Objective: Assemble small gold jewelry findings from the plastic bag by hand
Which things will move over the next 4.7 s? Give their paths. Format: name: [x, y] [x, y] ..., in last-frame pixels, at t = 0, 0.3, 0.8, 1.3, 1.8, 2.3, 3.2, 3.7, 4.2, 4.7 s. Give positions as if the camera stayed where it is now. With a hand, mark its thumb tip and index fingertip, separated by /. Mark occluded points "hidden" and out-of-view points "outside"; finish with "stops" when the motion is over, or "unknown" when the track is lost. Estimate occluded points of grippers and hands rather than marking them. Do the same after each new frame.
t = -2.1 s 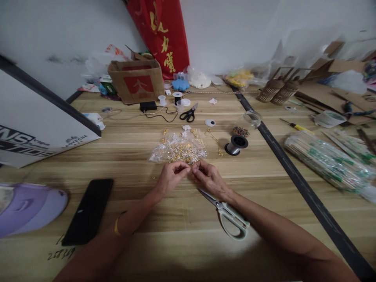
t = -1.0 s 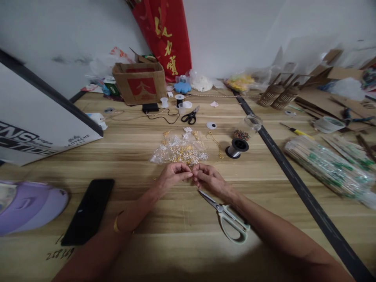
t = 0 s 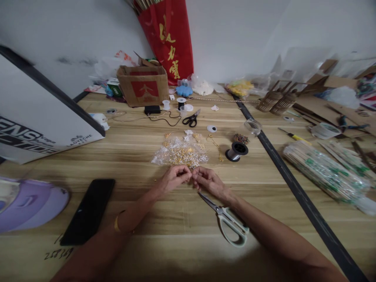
left hand: [193, 176]/[190, 179] [193, 175]/[191, 179] [191, 175]/[190, 176] [193, 176]/[195, 172] [193, 175]/[193, 177] [192, 173]/[191, 175] stops

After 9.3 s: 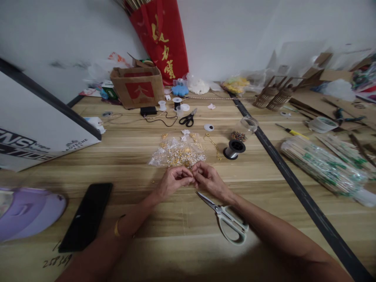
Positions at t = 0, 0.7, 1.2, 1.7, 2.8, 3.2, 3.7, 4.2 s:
left hand: [195, 181]/[192, 179] [192, 175]/[188, 176] stops

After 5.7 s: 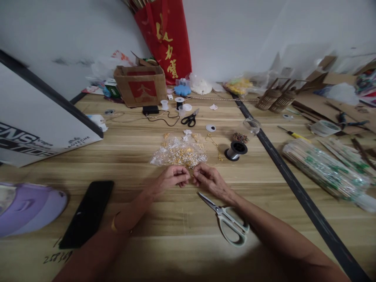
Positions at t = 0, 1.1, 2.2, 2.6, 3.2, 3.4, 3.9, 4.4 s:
left hand: [192, 178]/[189, 180] [191, 181]/[192, 181] [192, 178]/[189, 181] [191, 180]/[188, 181] [189, 175]/[186, 179] [189, 176]/[187, 179] [186, 170]/[191, 174] [190, 174]/[187, 179]
right hand: [195, 173]/[196, 178] [193, 174]/[194, 178] [195, 175]/[194, 179] [195, 176]/[194, 179] [194, 179]/[193, 183] [193, 181]/[192, 185] [197, 175]/[196, 178] [198, 174]/[196, 177]

